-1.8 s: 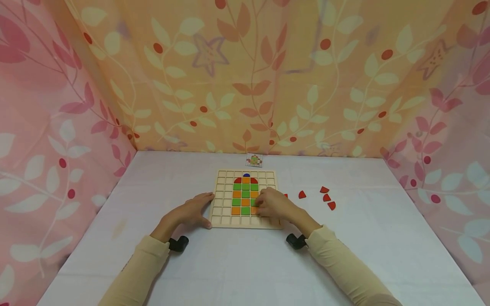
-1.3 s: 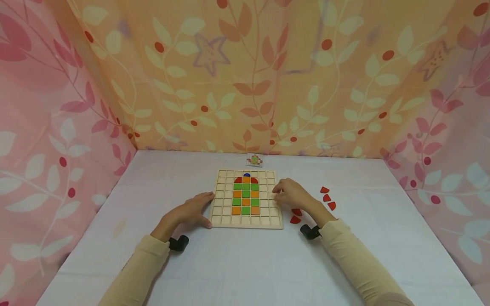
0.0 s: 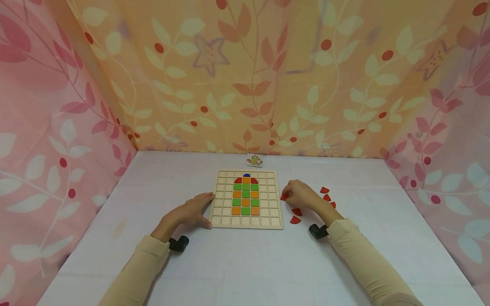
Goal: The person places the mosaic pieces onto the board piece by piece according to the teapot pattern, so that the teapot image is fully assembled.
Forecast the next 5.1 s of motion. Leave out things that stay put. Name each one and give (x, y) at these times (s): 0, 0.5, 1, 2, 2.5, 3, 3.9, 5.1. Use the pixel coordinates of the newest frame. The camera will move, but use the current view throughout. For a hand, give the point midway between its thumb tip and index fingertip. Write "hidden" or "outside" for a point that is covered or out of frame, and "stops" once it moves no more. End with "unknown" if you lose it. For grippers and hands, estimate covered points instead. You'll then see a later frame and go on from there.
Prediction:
red quarter-circle mosaic piece: (284, 197) (284, 192) (265, 185) (222, 192) stops
right hand: (284, 200) (283, 195) (263, 187) (220, 193) (217, 196) (225, 194) (274, 193) (293, 222)

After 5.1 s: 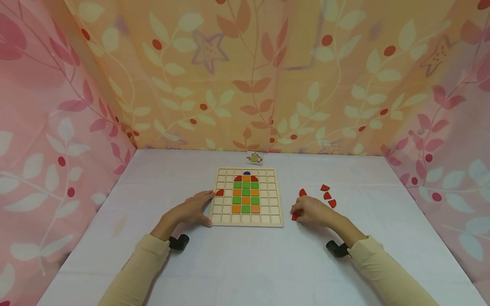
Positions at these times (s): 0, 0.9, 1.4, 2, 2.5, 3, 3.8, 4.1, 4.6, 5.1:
red quarter-circle mosaic piece: (296, 217) (295, 217) (294, 215) (293, 215) (289, 208) (271, 194) (245, 185) (236, 187) (228, 189) (227, 190)
right hand: (293, 220) (292, 221) (291, 220) (290, 220) (285, 212) (267, 199) (240, 189) (231, 190) (224, 193) (223, 194)

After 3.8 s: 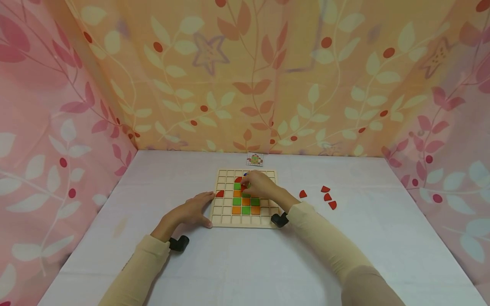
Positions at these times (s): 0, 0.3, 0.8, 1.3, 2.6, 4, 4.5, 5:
red quarter-circle mosaic piece: (245, 186) (236, 188) (228, 190) (228, 191) stops
right hand: (241, 190) (232, 191) (224, 194) (223, 195) (273, 186) (301, 198) stops

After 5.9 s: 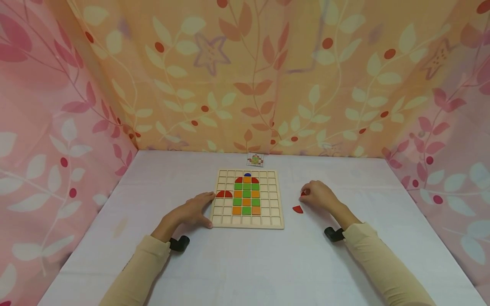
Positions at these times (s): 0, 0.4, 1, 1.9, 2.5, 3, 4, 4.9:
red quarter-circle mosaic piece: (305, 193) (305, 193) (291, 188) (260, 183) (237, 188) (228, 196) (228, 199) (229, 201)
right hand: (301, 198) (303, 198) (289, 191) (255, 187) (235, 194) (225, 201) (226, 204) (268, 197)

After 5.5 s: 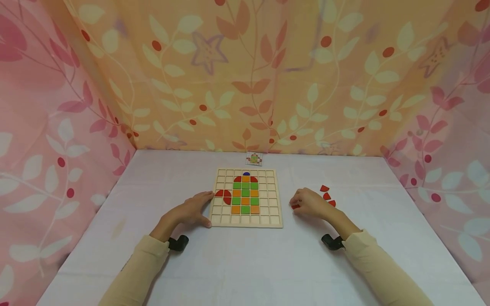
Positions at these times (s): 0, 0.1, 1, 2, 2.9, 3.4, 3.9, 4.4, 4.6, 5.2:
red quarter-circle mosaic piece: (296, 207) (297, 207) (298, 209) (295, 209) (295, 209) (292, 202) (282, 190) (272, 184) (267, 184) (263, 183)
right hand: (292, 210) (295, 211) (299, 212) (294, 213) (294, 214) (291, 206) (280, 193) (269, 187) (265, 187) (260, 187)

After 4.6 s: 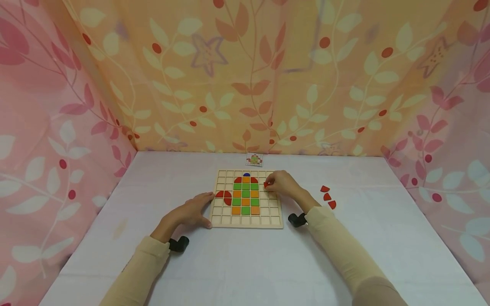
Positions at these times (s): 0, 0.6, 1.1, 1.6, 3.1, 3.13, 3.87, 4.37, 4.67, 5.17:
right hand: (265, 188) (260, 188) (260, 186) (273, 183) (323, 191) (322, 191) (320, 189) (319, 189) (318, 189) (315, 188)

